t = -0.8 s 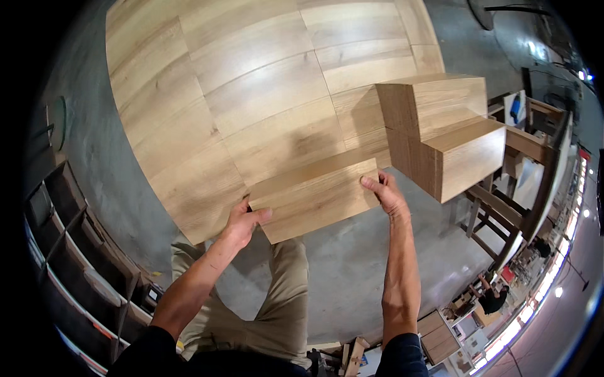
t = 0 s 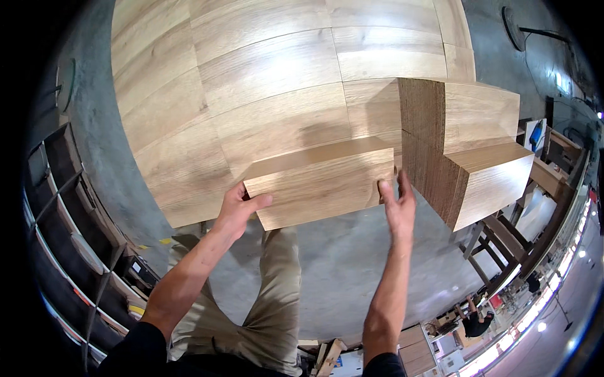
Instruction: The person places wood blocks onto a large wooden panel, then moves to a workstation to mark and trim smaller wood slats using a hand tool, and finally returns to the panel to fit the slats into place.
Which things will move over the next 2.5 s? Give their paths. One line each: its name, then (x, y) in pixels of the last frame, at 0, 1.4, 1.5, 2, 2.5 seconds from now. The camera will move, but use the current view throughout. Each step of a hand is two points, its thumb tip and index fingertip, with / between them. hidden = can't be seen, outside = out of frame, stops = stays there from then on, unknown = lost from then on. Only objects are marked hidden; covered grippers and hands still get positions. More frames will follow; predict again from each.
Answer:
long rectangular wood block: (321, 185) (349, 177) (348, 176) (345, 173) (360, 170)
left hand: (269, 199)/(267, 184) (304, 193)/(300, 176) (303, 193)/(298, 176) (353, 154)/(344, 124) (399, 146)/(391, 134)
right hand: (382, 183)/(396, 175) (411, 182)/(407, 172) (412, 181)/(407, 170) (406, 180)/(406, 172) (405, 174)/(400, 167)

